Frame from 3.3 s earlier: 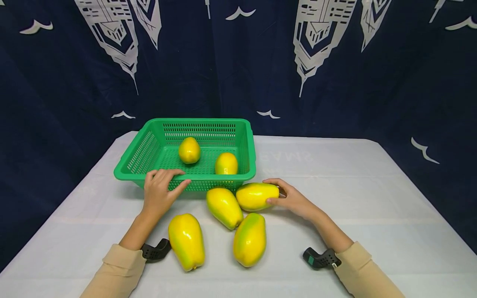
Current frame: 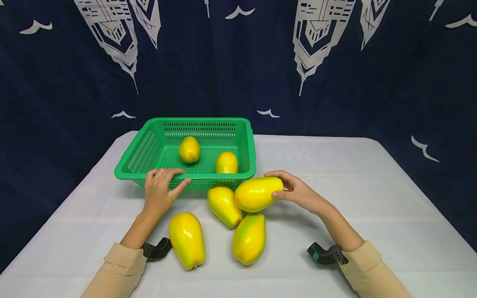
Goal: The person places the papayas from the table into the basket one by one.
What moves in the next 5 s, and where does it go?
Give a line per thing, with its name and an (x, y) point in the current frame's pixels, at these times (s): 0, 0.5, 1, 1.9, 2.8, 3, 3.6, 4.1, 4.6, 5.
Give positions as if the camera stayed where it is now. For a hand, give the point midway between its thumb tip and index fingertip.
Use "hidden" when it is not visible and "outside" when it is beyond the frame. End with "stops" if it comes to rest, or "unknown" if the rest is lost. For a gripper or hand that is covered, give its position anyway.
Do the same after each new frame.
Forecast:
yellow papaya: (258, 194) (259, 193) (259, 190) (260, 180) (259, 171) (260, 168) (256, 169) (252, 169) (249, 166) (243, 161)
right hand: (273, 184) (274, 183) (275, 181) (278, 173) (275, 168) (276, 168) (272, 171) (269, 173) (266, 170) (259, 164)

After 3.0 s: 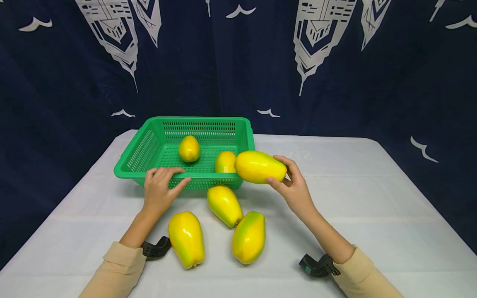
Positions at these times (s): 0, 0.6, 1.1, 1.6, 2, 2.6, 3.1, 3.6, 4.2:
yellow papaya: (260, 167) (256, 168) (252, 168) (249, 165) (243, 160) (239, 158) (235, 158) (232, 159) (230, 160)
right hand: (276, 167) (272, 171) (269, 173) (266, 170) (259, 164) (255, 159) (249, 159) stops

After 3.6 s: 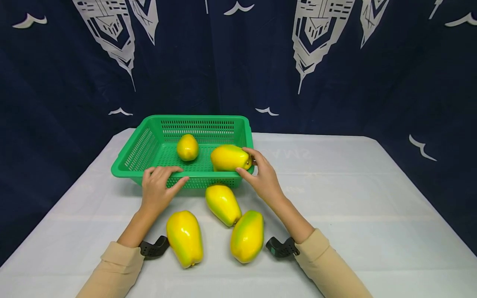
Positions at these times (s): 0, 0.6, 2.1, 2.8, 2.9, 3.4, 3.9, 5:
yellow papaya: (230, 158) (228, 159) (203, 160) stops
right hand: (245, 158) (245, 159) (248, 160) (246, 161) (246, 161) (245, 162) (242, 171) (253, 187)

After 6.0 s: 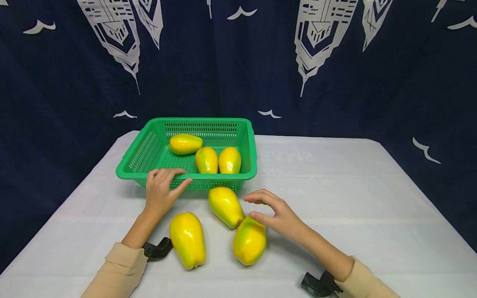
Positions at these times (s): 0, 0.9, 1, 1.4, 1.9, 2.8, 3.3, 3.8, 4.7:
right hand: (252, 207) (250, 214) (250, 216) (249, 222) (254, 228) (261, 235) stops

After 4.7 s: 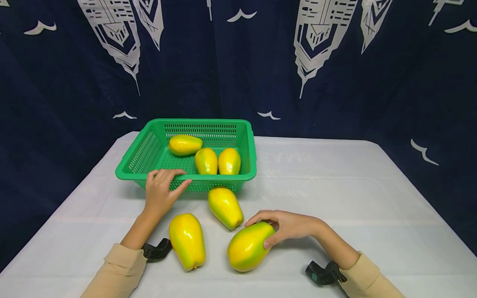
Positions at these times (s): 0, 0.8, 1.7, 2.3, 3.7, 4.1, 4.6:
yellow papaya with green streak: (250, 247) (251, 245) (251, 239) (251, 231) (258, 194) (263, 183) (269, 173)
right hand: (259, 235) (259, 232) (262, 227) (262, 219) (272, 188) (278, 179) (285, 173)

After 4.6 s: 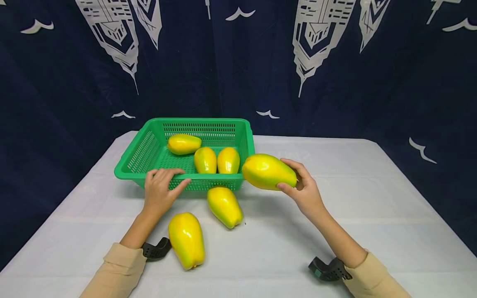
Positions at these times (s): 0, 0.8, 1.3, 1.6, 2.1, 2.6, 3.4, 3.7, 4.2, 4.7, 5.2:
yellow papaya with green streak: (268, 172) (269, 171) (266, 171) (263, 171) (260, 169) (259, 165) (246, 157) (239, 156) (233, 158) (231, 159) (229, 162)
right hand: (284, 172) (284, 172) (283, 173) (281, 175) (278, 175) (277, 170) (262, 161) (256, 160) (249, 160) (245, 161) (243, 161)

